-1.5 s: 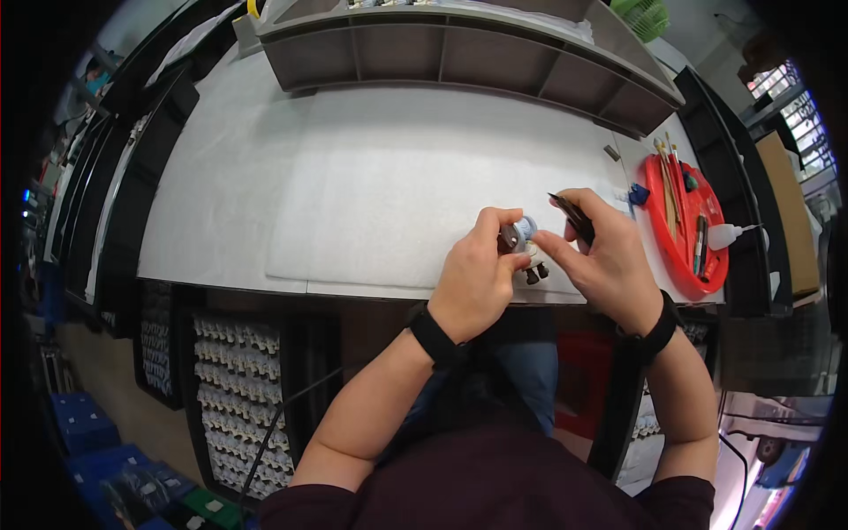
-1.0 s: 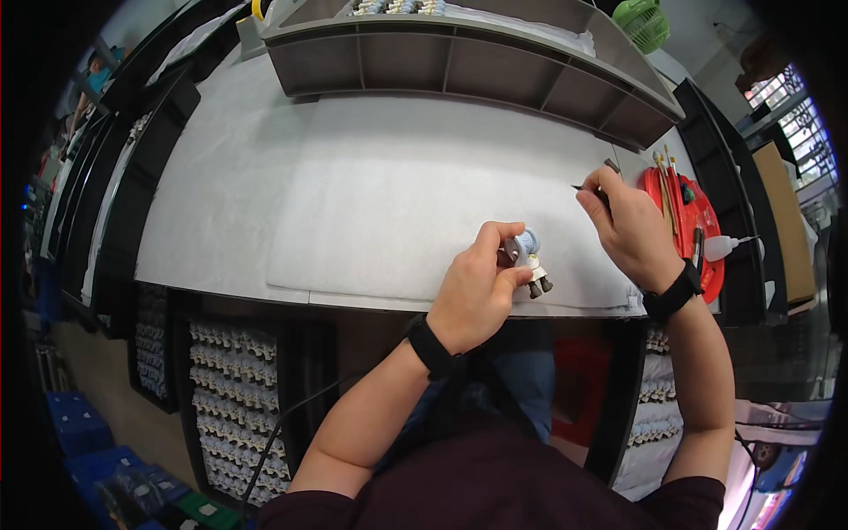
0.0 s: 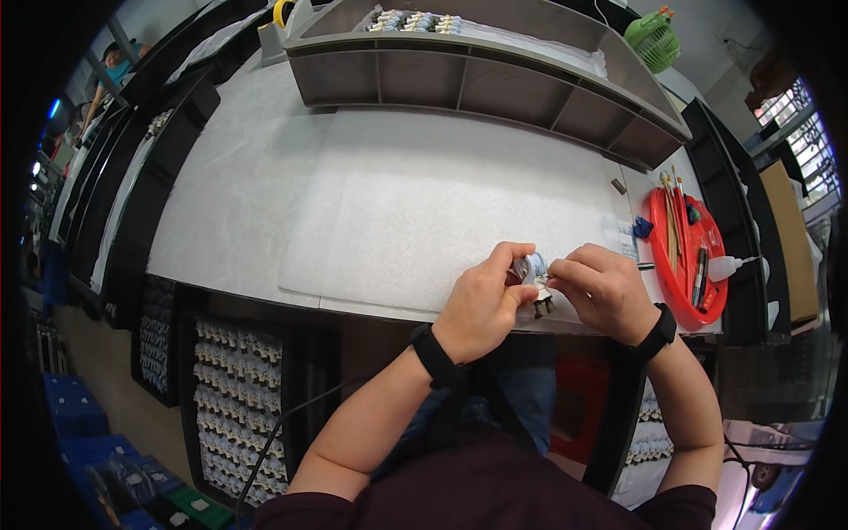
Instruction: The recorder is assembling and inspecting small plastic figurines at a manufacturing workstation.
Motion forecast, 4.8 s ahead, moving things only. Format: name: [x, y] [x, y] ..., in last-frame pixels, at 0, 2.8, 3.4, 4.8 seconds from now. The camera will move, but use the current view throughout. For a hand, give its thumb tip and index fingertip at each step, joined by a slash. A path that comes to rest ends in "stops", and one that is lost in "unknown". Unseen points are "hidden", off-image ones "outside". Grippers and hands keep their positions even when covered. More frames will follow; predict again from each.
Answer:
black craft knife: [600, 272] [601, 279] [600, 281] [578, 194]
right hand: [558, 283]/[560, 273] [562, 288]/[560, 281] [563, 287]/[560, 279] [573, 198]/[561, 178]

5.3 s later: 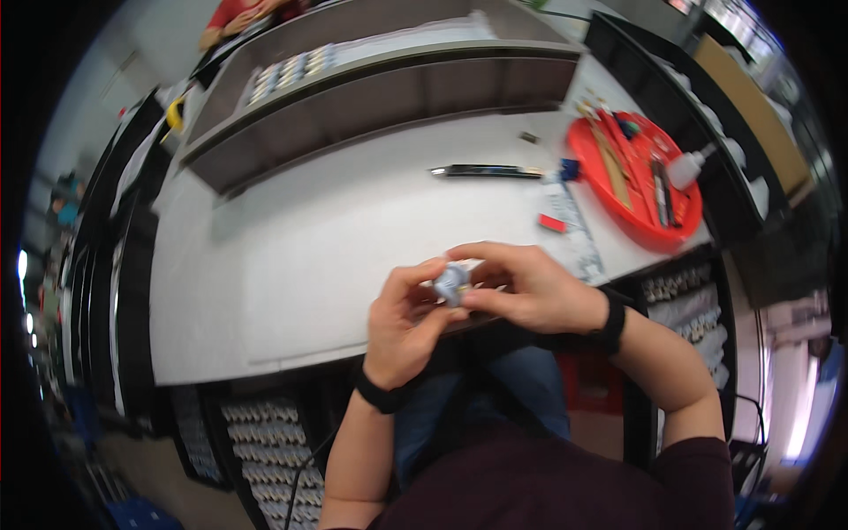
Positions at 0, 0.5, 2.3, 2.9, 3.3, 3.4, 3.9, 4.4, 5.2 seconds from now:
small blue-haired figurine: [453, 282] [716, 328] [672, 435] hidden hidden hidden hidden hidden hidden
bunch of blue-haired figurines: [292, 74] [292, 74] [292, 74] [292, 74] [292, 74] [292, 74] [292, 74] [292, 74] [294, 108]
left hand: [454, 312]/[434, 268] [407, 288]/[407, 255] [408, 282]/[415, 261] [443, 299]/[443, 280] [443, 274]/[456, 279] [443, 278]/[451, 274] [264, 302]/[254, 267] [217, 99]/[224, 74] [278, 134]/[305, 97]
right hand: [468, 297]/[448, 253] [703, 341]/[713, 323] [678, 436]/[681, 426] [585, 322]/[589, 335] [509, 290]/[513, 286] [506, 287]/[510, 284] [511, 210]/[497, 185] [325, 92]/[303, 71] [323, 72]/[321, 58]

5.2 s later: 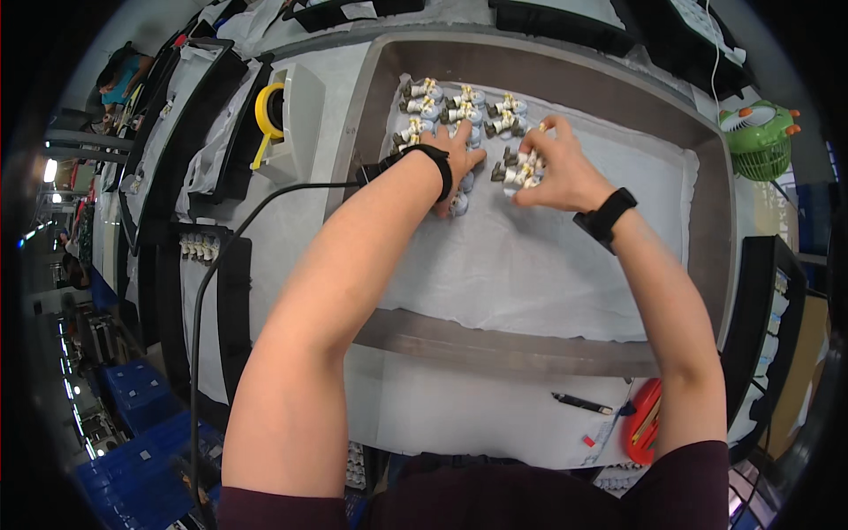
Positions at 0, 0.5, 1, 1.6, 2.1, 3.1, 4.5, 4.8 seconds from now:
black craft knife: [583, 403] [583, 403] [579, 393] [606, 390] stops
bunch of blue-haired figurines: [521, 170] [502, 411] [494, 391] stops
bunch of blue-haired figurines: [460, 179] [457, 183] [454, 174] [446, 436] [455, 388] [455, 396] hidden hidden
small blue-haired figurine: hidden hidden hidden [528, 226] [507, 183] hidden hidden hidden
bunch of blue-haired figurines: [507, 115] [507, 115] [507, 115] [507, 115] [507, 115] [493, 130] [553, 401] [553, 401]
bunch of blue-haired figurines: [464, 106] [464, 106] [464, 106] [464, 106] [464, 106] [459, 107] [433, 416] [439, 410]
left hand: [433, 214]/[475, 156] [431, 203]/[467, 163] [436, 185]/[465, 155] [432, 431]/[452, 427] [456, 427]/[486, 402] [463, 125]/[481, 100] [467, 423]/[440, 391] [460, 423]/[447, 386]
right hand: [524, 200]/[526, 157] [502, 443]/[501, 411] [582, 400]/[578, 386] [610, 359]/[614, 337] [502, 193]/[516, 169] [513, 160]/[495, 108] [577, 316]/[570, 280] [441, 159]/[405, 118]

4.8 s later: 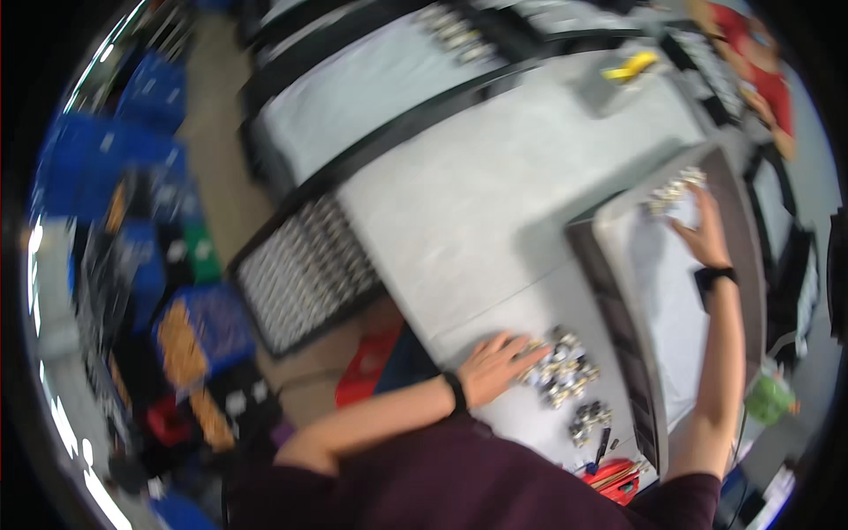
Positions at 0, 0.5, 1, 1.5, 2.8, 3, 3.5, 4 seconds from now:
bunch of blue-haired figurines: [666, 197] [655, 193] [680, 206] [579, 432] hidden hidden hidden hidden
bunch of blue-haired figurines: [692, 179] [692, 179] [692, 179] [692, 179] [676, 177] [675, 174] [676, 179] [696, 322]
right hand: [676, 221]/[690, 184] [631, 211]/[654, 176] [659, 217]/[676, 204] [557, 453]/[578, 430] [663, 184]/[679, 173] [663, 183]/[676, 176] [672, 195]/[681, 191] [683, 350]/[699, 344]

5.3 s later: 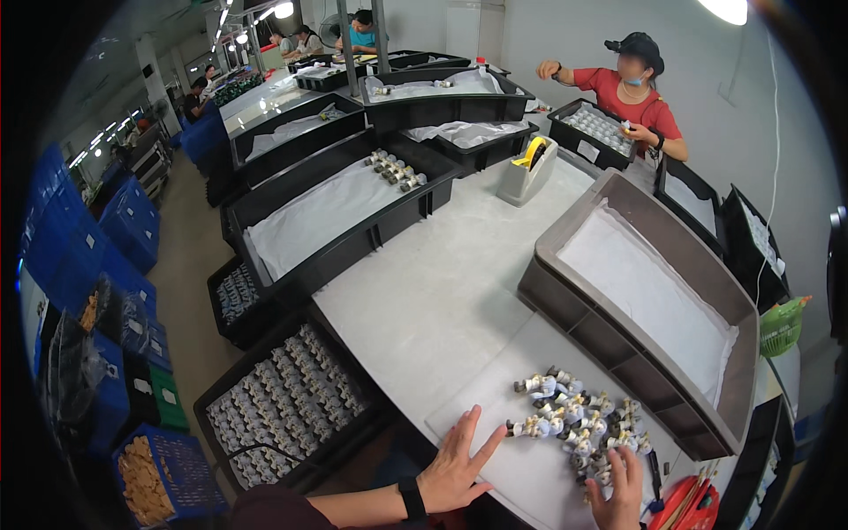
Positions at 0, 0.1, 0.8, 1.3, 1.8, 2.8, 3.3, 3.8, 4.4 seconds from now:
bunch of blue-haired figurines: [603, 466] [598, 485] hidden hidden hidden hidden hidden hidden hidden
red plastic stool: hidden hidden hidden outside [434, 529] outside outside outside outside
left hand: [493, 485]/[503, 430] [491, 497]/[503, 451] outside/[420, 512] outside/[408, 508] [388, 528]/[402, 481] [410, 518]/[422, 477] [410, 514]/[421, 467] outside/[512, 528] [596, 461]/[621, 465]
right hand: [598, 481]/[614, 454] [598, 493]/[615, 468] outside outside/[511, 517] [442, 519]/[451, 521] [508, 484]/[512, 482] outside outside outside

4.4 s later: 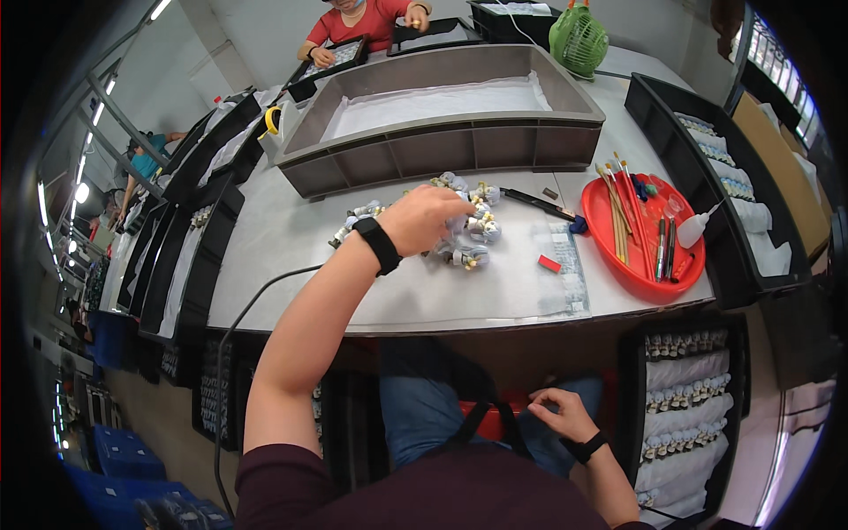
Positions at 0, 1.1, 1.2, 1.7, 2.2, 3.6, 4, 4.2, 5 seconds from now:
small blue-haired figurine: [465, 256] [505, 318] [505, 319] [515, 318] [518, 322] [630, 388] [664, 501] [660, 501] hidden
left hand: [444, 235]/[470, 218] [479, 307]/[493, 291] [478, 307]/[491, 295] [487, 299]/[499, 294] [494, 306]/[503, 298] [553, 350]/[572, 329] [524, 298]/[528, 287] [528, 301]/[533, 291] [491, 268]/[501, 248]
right hand: [534, 406]/[538, 404] [530, 334]/[521, 319] [535, 333]/[521, 321] [546, 328]/[526, 324] [547, 329]/[525, 325] [628, 408]/[650, 385] [656, 508]/[669, 498] [649, 507]/[660, 500] [679, 417]/[684, 406]

